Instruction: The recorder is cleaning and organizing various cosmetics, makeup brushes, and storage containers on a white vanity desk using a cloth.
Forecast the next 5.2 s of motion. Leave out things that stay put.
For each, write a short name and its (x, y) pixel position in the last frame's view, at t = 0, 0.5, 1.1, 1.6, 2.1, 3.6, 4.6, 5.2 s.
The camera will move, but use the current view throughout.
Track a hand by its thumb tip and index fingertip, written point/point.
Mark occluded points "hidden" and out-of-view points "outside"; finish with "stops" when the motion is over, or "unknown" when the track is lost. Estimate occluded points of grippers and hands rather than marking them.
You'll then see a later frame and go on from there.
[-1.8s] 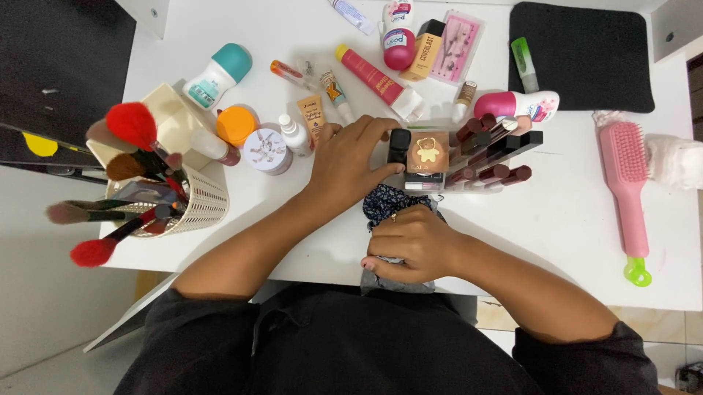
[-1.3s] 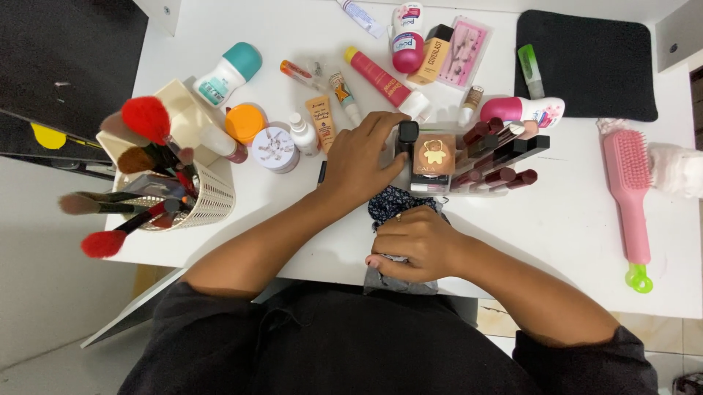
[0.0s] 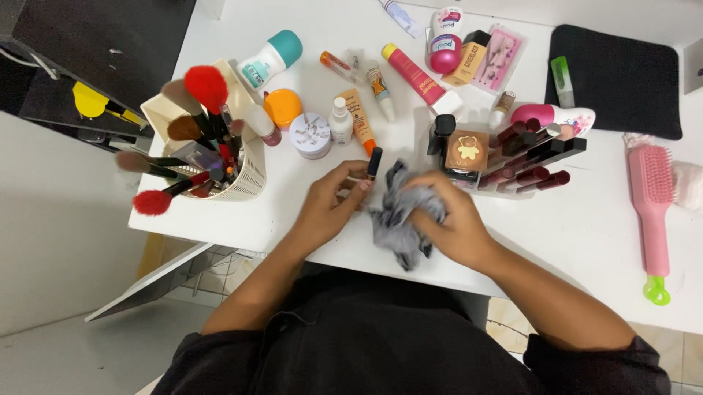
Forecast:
grey and dark floral cloth: (403, 216) (392, 211) (407, 222) (400, 223) (401, 224) (413, 213) (414, 173) (387, 184)
slim concealer tube with dark cap: (371, 172) (379, 174) (390, 177) (346, 28) hidden hidden (342, 169) (342, 169)
orange lip tube with clear cap: (339, 67) (339, 67) (339, 67) (341, 68) (343, 68) hidden (388, 162) (368, 154)
left hand: (369, 185)/(372, 169) (381, 215)/(377, 167) (386, 180)/(387, 182) (358, 31)/(355, 27) (338, 78)/(348, 67) (382, 187)/(403, 176) (397, 159)/(394, 123) (348, 153)/(379, 126)
right hand: (414, 217)/(406, 190) (401, 217)/(400, 193) (423, 193)/(421, 186) (395, 204)/(395, 194) (395, 205)/(396, 195) (429, 183)/(419, 175) (404, 208)/(401, 166) (380, 217)/(371, 182)

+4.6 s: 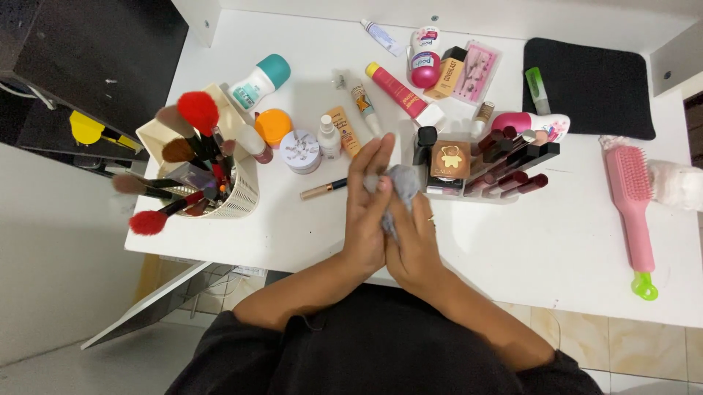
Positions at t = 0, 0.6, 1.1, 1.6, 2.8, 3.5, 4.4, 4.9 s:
grey and dark floral cloth: (400, 192) (375, 203) (401, 236) (432, 232) (572, 194) (556, 157) (538, 215) (481, 212)
slim concealer tube with dark cap: (325, 189) (325, 189) (325, 189) hidden hidden (385, 139) (387, 142) (389, 145)
orange lip tube with clear cap: (375, 182) (355, 175) (412, 180) (420, 151) stops
green lip tube with clear cap: (537, 90) (537, 90) (537, 90) (537, 90) (537, 90) (528, 82) (486, 161) (447, 191)
left hand: (383, 180)/(379, 145) (336, 175)/(365, 148) (406, 179)/(424, 170) (421, 155)/(423, 133) (401, 227)/(403, 202) (379, 154)/(372, 145) (437, 132)/(446, 122) (421, 204)/(432, 181)
right hand: (392, 226)/(387, 186) (369, 235)/(359, 202) (404, 210)/(412, 201) (443, 199)/(446, 198) (575, 124)/(583, 110) (526, 108)/(543, 91) (508, 180)/(525, 154) (509, 224)/(497, 169)

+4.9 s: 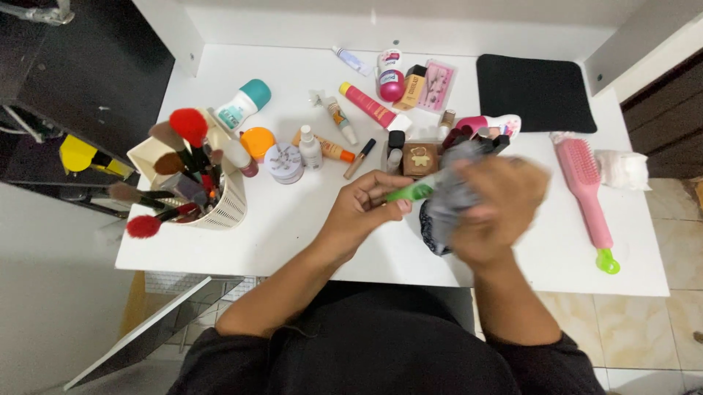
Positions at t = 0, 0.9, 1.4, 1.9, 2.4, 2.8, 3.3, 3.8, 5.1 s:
grey and dark floral cloth: (450, 203) (420, 229) (434, 221) (430, 232) (430, 235) (436, 239) (470, 237) (487, 237) (485, 240)
green lip tube with clear cap: (421, 189) (371, 200) (372, 236) (398, 209) (416, 220) (382, 171) (395, 174) (394, 174) (466, 170)
clear makeup organizer with lipsticks: (435, 165) (435, 165) (435, 165) (435, 165) (435, 165) (435, 165) (435, 165) (435, 165) (466, 166)
left hand: (401, 205)/(409, 184) (361, 186)/(380, 172) (358, 208)/(373, 222) (395, 220)/(381, 188) (418, 235)/(423, 204) (377, 182)/(375, 161) (389, 183)/(400, 160) (387, 187)/(395, 155) (412, 193)/(407, 149)
right hand: (473, 209)/(461, 165) (419, 212)/(401, 224) (375, 245)/(388, 238) (420, 219)/(405, 240) (442, 206)/(406, 222) (432, 221)/(432, 228) (477, 203)/(481, 211) (524, 203)/(517, 188) (511, 196)/(514, 190)

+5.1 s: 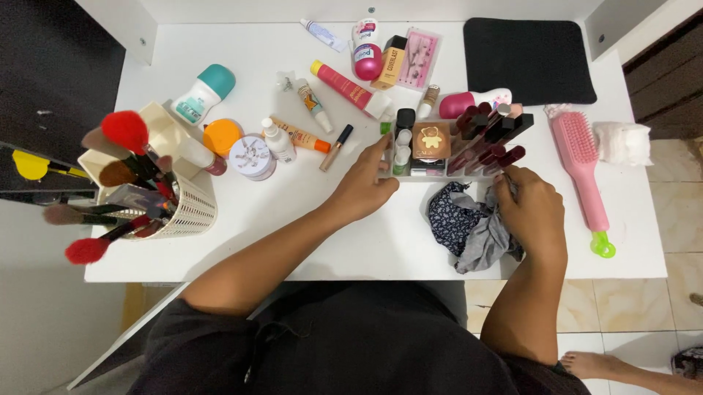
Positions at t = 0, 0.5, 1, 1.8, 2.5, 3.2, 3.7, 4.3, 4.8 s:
grey and dark floral cloth: (472, 226) (492, 224) (497, 228) (430, 221) (415, 221) (410, 218) (416, 226) (400, 281) (394, 267)
green lip tube with clear cap: (388, 128) (388, 128) (394, 142) (403, 165) (346, 211) (365, 204) (369, 216) (386, 256) (374, 227)
clear makeup organizer with lipsticks: (449, 149) (490, 143) (497, 145) stops
left hand: (394, 182)/(386, 134) (433, 176)/(425, 126) (406, 138)/(416, 118) (395, 184)/(397, 162) (375, 211)/(361, 182) (366, 209)/(375, 197) (363, 226)/(375, 198) (373, 262)/(398, 235) (372, 230)/(379, 208)
right hand: (498, 179)/(502, 170) (538, 178)/(542, 164) (549, 190)/(545, 189) (432, 222)/(430, 179) (356, 225)/(363, 195) (392, 200)/(394, 168) (366, 225)/(383, 210) (402, 265)/(378, 241) (386, 229)/(380, 228)

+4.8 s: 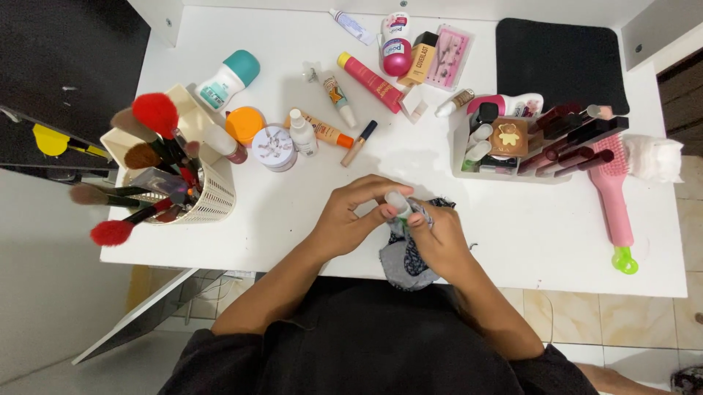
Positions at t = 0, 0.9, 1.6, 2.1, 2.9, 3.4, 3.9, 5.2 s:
grey and dark floral cloth: (413, 252) (411, 254) (494, 211) (486, 210) (297, 191) (304, 160) (283, 168) (355, 216)
green lip tube with clear cap: (400, 208) (407, 200) (412, 140) stops
cream rectangular plastic box: (165, 127) (165, 127) (165, 127) (165, 127) (165, 127) (171, 127) (142, 103) (336, 147)
left hand: (399, 210)/(406, 190) (406, 198)/(419, 189) (418, 148)/(417, 127) (395, 162)/(394, 130) (67, 171)/(62, 158) (152, 162)/(122, 146) (125, 146)/(65, 107) (304, 196)/(248, 138)
right hand: (409, 213)/(400, 214) (427, 196)/(408, 181) (423, 194)/(423, 173) (416, 206)/(387, 180) (229, 128)/(199, 99) (248, 132)/(238, 106) (215, 107)/(176, 87) (323, 165)/(306, 133)

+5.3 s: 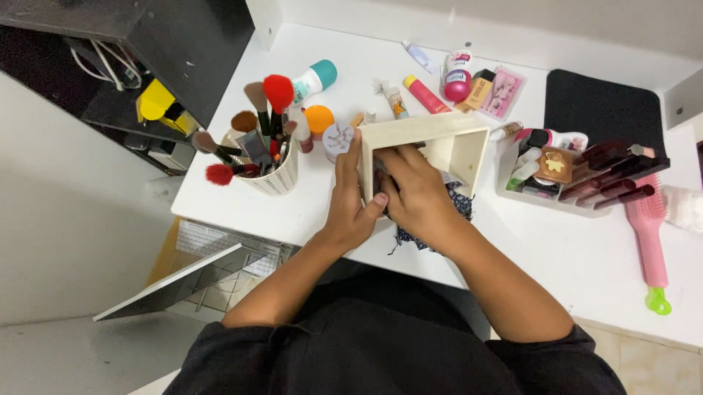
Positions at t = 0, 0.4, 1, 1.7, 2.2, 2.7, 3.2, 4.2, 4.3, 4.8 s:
grey and dark floral cloth: (431, 217) (413, 207) (429, 194) (447, 209) (404, 251) (404, 251) (404, 251) (421, 224) (438, 206) (412, 222)
cream rectangular plastic box: (423, 162) (409, 156) (390, 175) (389, 182) (401, 179) (415, 187) (405, 181) (392, 209) (400, 199) (378, 183)
left hand: (386, 192)/(350, 132) (376, 196)/(347, 135) (360, 204)/(341, 144) (379, 221)/(369, 160) (377, 242)/(362, 180) (375, 232)/(376, 217) (332, 178)/(351, 154) (364, 193)/(372, 207) (366, 193)/(377, 202) (337, 178)/(364, 167)
right hand: (387, 174)/(377, 143) (409, 189)/(402, 171) (367, 227)/(381, 194) (372, 241)/(378, 206) (420, 250)/(384, 192) (493, 194)/(448, 170) (486, 188)/(443, 159) (391, 204)/(375, 186) (369, 221)/(361, 192) (350, 265)/(331, 251)

